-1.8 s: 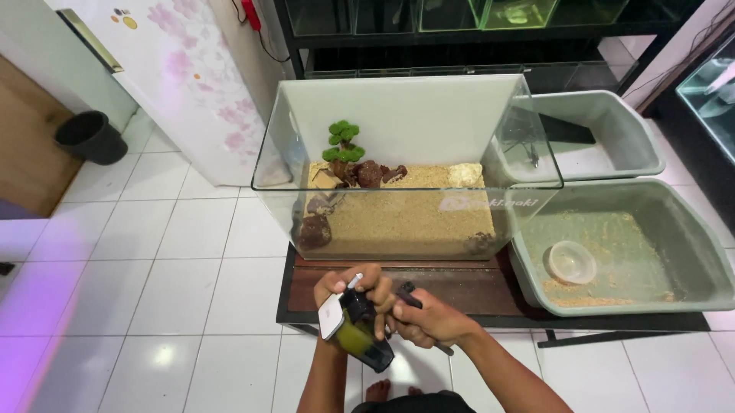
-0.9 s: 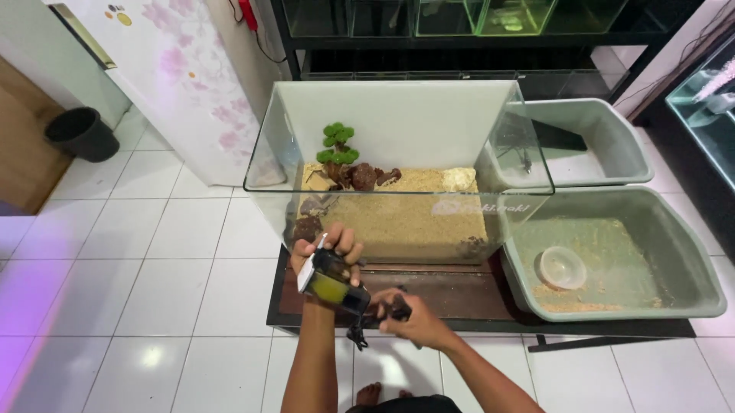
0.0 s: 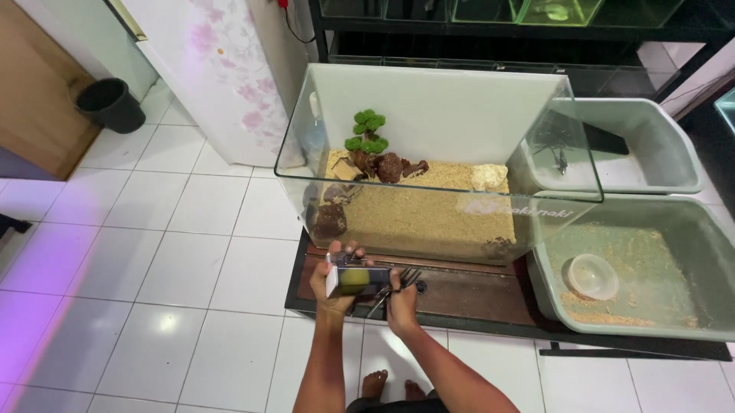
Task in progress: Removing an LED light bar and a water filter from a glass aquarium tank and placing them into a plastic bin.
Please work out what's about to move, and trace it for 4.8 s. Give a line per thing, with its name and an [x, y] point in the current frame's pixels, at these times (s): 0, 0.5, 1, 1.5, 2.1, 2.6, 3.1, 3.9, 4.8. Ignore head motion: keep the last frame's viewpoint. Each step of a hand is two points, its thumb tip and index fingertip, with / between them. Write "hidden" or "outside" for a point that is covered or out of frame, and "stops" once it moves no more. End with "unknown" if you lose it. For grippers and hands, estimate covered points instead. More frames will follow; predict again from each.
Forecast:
aquarium filter with white lid and black cord: [357, 279] [344, 270] [351, 264] [353, 262] [355, 270] stops
dark plastic filter tubes: [407, 280] [410, 273] [404, 272] [405, 277] [453, 274] [458, 258] [448, 251] [451, 247] [431, 268]
left hand: [332, 267]/[338, 241] [323, 266]/[331, 258] [322, 260]/[331, 275] [334, 261]/[327, 281] [450, 261]/[458, 256] [459, 257]/[458, 258] [451, 250]/[448, 256] [438, 244]/[449, 249] [434, 258]/[441, 251]
right hand: [391, 264]/[389, 269] [395, 266]/[400, 265] [394, 265]/[408, 252] [394, 266]/[390, 261] [445, 276]/[435, 272] [463, 266]/[456, 255] [454, 256]/[444, 251] [461, 249]/[451, 245] [430, 276]/[423, 282]

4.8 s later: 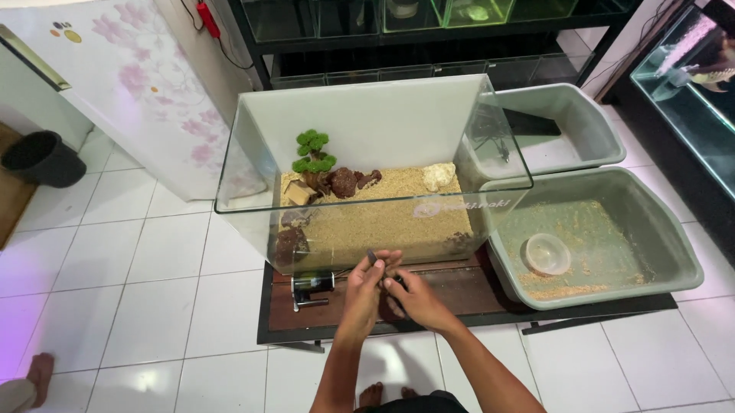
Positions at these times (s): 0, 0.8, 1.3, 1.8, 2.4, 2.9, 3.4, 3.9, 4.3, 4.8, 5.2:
dark plastic filter tubes: [382, 270] [387, 293] [381, 280] [410, 300] [391, 281] [384, 278] [402, 283] [398, 284] [403, 297] [399, 281] [402, 286]
left hand: [383, 260]/[389, 252] [377, 269]/[390, 267] [378, 265]/[385, 266] [362, 264]/[367, 261] [407, 296]/[385, 290] [389, 282]/[373, 287] [380, 266]/[398, 257] [395, 272]/[403, 275] [402, 280]/[417, 277] [400, 270]/[404, 266] [399, 270]/[390, 271]
right hand: [384, 278]/[379, 285] [386, 289]/[391, 302] [381, 288]/[385, 293] [404, 282]/[401, 297] [406, 269]/[398, 274] [393, 291]/[393, 299] [408, 289]/[401, 295] [405, 287]/[402, 300] [405, 302]/[393, 307] [398, 284]/[410, 298] [399, 288]/[400, 276]

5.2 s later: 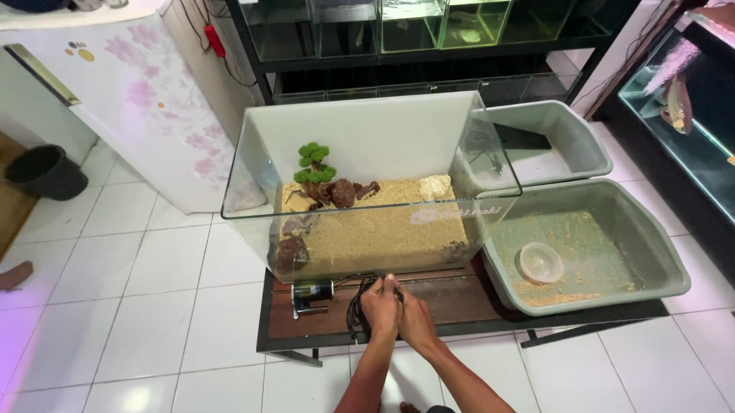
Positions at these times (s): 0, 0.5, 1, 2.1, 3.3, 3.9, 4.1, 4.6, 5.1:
dark plastic filter tubes: [394, 291] [379, 280] [392, 276] [387, 275] [393, 285] [400, 291] [387, 304] [355, 335] [347, 321]
left hand: [391, 276]/[383, 278] [362, 268]/[371, 264] [393, 257]/[398, 256] [392, 262]/[397, 266] [394, 274]/[401, 287] [402, 280]/[405, 278] [368, 272]/[373, 277] [338, 310]/[347, 312] [331, 304]/[332, 303]
right hand: [390, 292]/[392, 283] [380, 300]/[389, 269] [399, 281]/[388, 276] [393, 282]/[397, 297] [398, 294]/[387, 276] [408, 299]/[398, 297] [409, 310]/[418, 315] [381, 302]/[381, 286] [381, 295]/[375, 297]

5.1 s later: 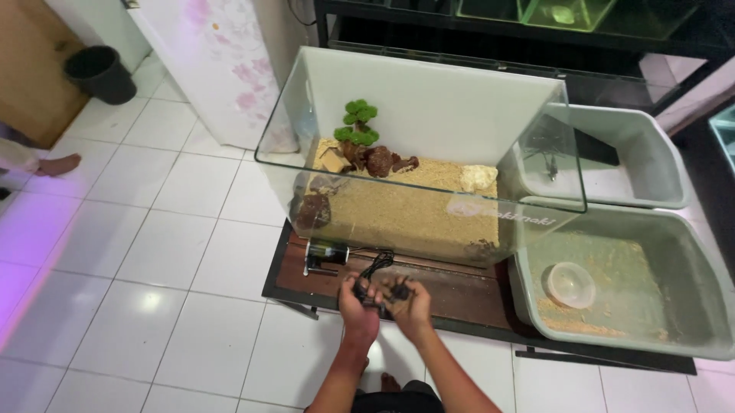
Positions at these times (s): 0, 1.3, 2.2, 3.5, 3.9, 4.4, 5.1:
dark plastic filter tubes: [367, 298] [472, 299] [622, 273] [549, 190] [544, 193] [557, 191] [583, 187]
small round black filter part: [400, 291] [471, 302] [618, 282] hidden hidden hidden hidden
left hand: [354, 277]/[356, 277] [458, 266]/[488, 273] [617, 243]/[637, 245] [554, 149]/[548, 144] [556, 149]/[555, 144] [597, 161]/[588, 156] [626, 242]/[629, 241]
right hand: [407, 281]/[400, 281] [479, 304]/[470, 296] [610, 278]/[596, 269] [523, 176]/[517, 184] [545, 183]/[532, 182] [601, 162]/[588, 163] [647, 251]/[632, 245]

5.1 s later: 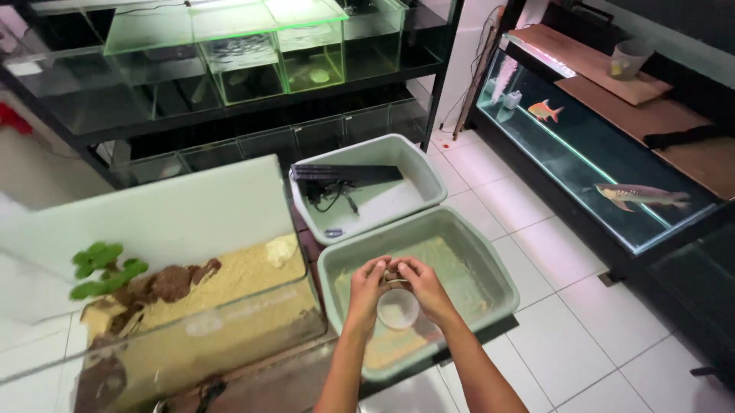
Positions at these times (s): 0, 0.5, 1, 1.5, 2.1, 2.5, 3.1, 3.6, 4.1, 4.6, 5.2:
aquarium filter with white lid and black cord: outside outside outside outside outside outside outside outside outside outside [308, 399]
left hand: [383, 263]/[390, 258] [289, 378]/[298, 366] outside outside outside outside outside outside outside outside/[122, 394] [254, 406]/[275, 347]
right hand: [399, 263]/[390, 262] [304, 378]/[293, 374] outside outside/[150, 400] outside/[144, 403] outside/[120, 404] outside outside [169, 408]/[172, 368] outside/[164, 389] outside/[313, 361]

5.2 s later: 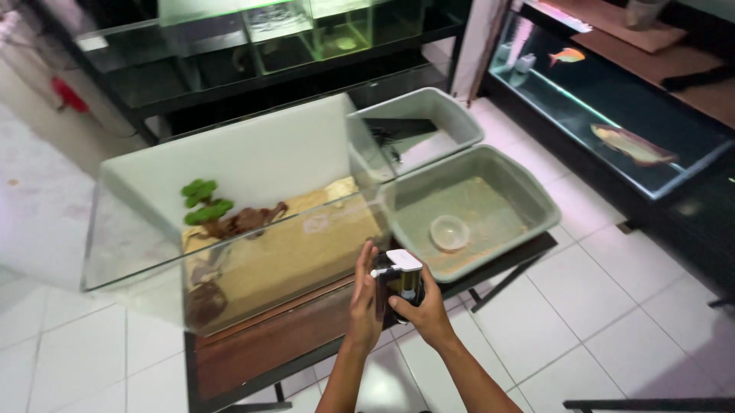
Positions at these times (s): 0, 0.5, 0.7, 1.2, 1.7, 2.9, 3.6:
aquarium filter with white lid and black cord: [401, 282] [469, 247] [474, 214] [443, 158] [386, 151] [371, 162] [371, 162]
left hand: [369, 275]/[369, 243] [449, 225]/[460, 219] [464, 193]/[466, 187] [434, 132]/[432, 133] [377, 146]/[369, 144] [401, 147]/[394, 144] [447, 184]/[451, 179]
right hand: [390, 296]/[402, 252] [469, 250]/[479, 223] [470, 215]/[478, 198] [445, 148]/[449, 139] [386, 141]/[388, 132] [414, 145]/[408, 137] [465, 186]/[457, 180]

